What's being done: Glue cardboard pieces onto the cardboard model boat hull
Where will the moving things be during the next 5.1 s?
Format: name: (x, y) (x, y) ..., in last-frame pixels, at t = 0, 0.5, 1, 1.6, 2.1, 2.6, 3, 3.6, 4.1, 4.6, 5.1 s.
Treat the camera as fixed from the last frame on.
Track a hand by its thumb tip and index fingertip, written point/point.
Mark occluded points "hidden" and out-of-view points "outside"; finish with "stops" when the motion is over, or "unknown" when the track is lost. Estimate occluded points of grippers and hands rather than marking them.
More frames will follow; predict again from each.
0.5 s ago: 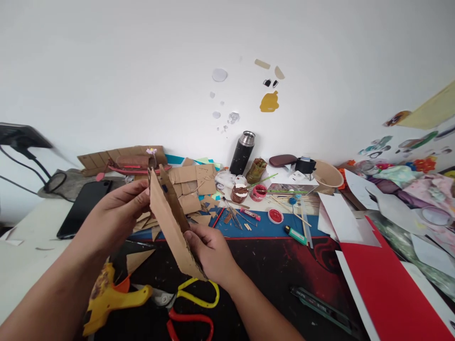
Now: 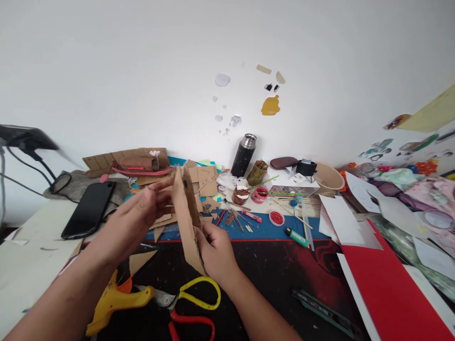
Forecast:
brown cardboard model boat hull: (188, 222) (169, 224) (169, 251) (169, 254) (169, 258) (172, 252) stops
left hand: (163, 188)/(180, 183) (189, 211)/(182, 216) (192, 230)/(190, 236) (193, 236)/(200, 224) (197, 238)/(202, 227) (202, 228)/(206, 224) (205, 231)/(208, 225) (205, 232)/(206, 227) (207, 233)/(204, 232) (205, 231)/(207, 225) (203, 226)/(201, 232)
right hand: (189, 228)/(189, 243) (188, 229)/(182, 227) (209, 213)/(205, 219) (201, 217)/(206, 226) (203, 219)/(206, 222) (204, 215)/(207, 219) (203, 219)/(205, 220) (202, 217)/(206, 222) (202, 216)/(205, 219) (206, 215)/(208, 221) (207, 213)/(209, 221)

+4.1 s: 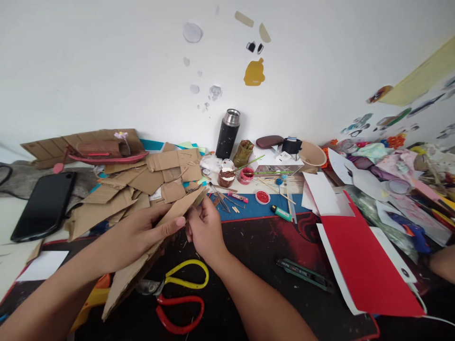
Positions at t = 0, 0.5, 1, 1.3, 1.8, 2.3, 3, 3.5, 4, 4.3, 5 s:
left hand: (187, 220)/(187, 218) (185, 217)/(190, 211) (182, 213)/(184, 218) (178, 209)/(186, 210) (183, 216)/(185, 212) (184, 216)/(187, 208) (187, 220)/(189, 210) (187, 223)/(189, 208) (189, 221)/(192, 206) stops
right hand: (182, 202)/(186, 204) (186, 201)/(189, 207) (187, 199)/(191, 206) (187, 199)/(192, 206) (186, 200)/(192, 209) (187, 200)/(192, 208) stops

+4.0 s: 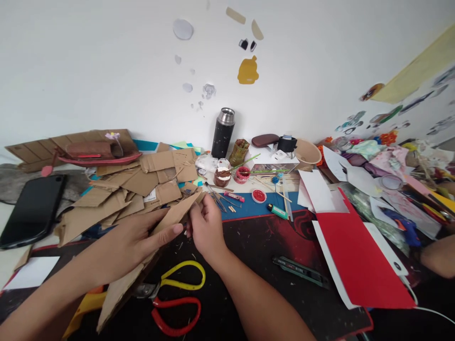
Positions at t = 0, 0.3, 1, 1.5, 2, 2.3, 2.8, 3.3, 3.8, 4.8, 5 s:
left hand: (183, 223)/(187, 207) (184, 225)/(189, 211) (183, 224)/(189, 209) (183, 224)/(186, 213) (181, 219)/(177, 227) (177, 214)/(179, 224) (174, 209)/(172, 198) (178, 210)/(177, 207) (179, 213)/(178, 211) (182, 226)/(172, 219) (184, 226)/(172, 222)
right hand: (187, 198)/(190, 206) (186, 198)/(188, 207) (184, 198)/(186, 205) (184, 198)/(186, 205) (182, 199)/(184, 206) (181, 198)/(185, 207) (181, 198)/(186, 210) (180, 199)/(185, 211) (179, 198)/(186, 212) (180, 203)/(183, 209) (179, 205)/(181, 209)

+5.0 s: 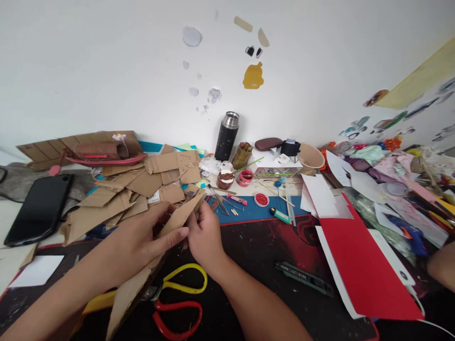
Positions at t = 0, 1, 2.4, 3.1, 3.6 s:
right hand: (183, 207)/(184, 211) (186, 205)/(188, 214) (188, 204)/(188, 213) (194, 199)/(193, 212) (197, 196)/(198, 213)

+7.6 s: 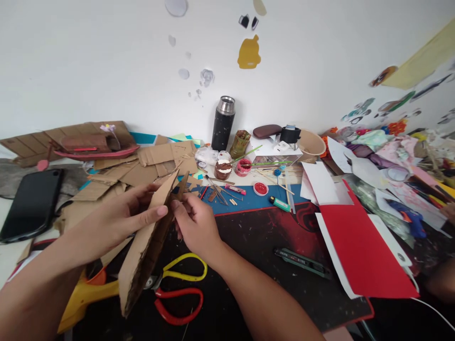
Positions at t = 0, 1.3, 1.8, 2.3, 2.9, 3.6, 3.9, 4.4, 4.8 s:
brown cardboard model boat hull: (149, 241) (165, 248) (169, 248) (171, 236) (162, 245) (165, 245) (164, 245) (165, 248) (167, 250)
left hand: (170, 206)/(175, 189) (185, 215)/(177, 194) (185, 219)/(184, 200) (178, 207)/(182, 199) (169, 198)/(166, 193) (167, 201)/(169, 190) (166, 202)/(169, 194) (166, 204)/(167, 198) (168, 204)/(172, 195)
right hand: (172, 201)/(172, 209) (181, 200)/(183, 210) (184, 198)/(188, 212) (177, 198)/(179, 198) (171, 201)/(176, 193) (174, 198)/(177, 195) (173, 198)/(176, 196) (173, 198)/(176, 198) (179, 198)/(182, 199)

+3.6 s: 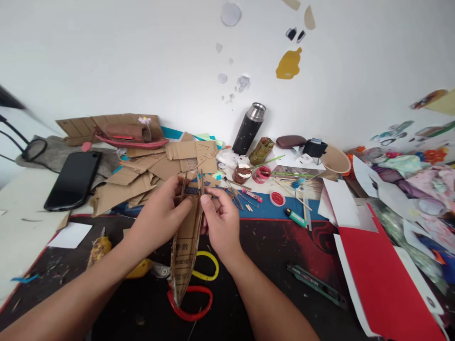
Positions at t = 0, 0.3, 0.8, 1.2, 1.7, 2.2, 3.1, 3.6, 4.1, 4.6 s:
left hand: (192, 197)/(194, 187) (191, 198)/(194, 190) (190, 199)/(191, 193) (193, 200)/(196, 192) (191, 202)/(194, 194) (192, 202)/(194, 194) (193, 201)/(196, 195) (191, 203)/(191, 199) (190, 206)/(192, 200) (190, 202)/(194, 197)
right hand: (200, 195)/(200, 192) (199, 195)/(199, 193) (200, 195)/(199, 195) (204, 196)/(204, 197) (205, 196)/(203, 197) (203, 196)/(202, 198) (206, 196)/(205, 199) stops

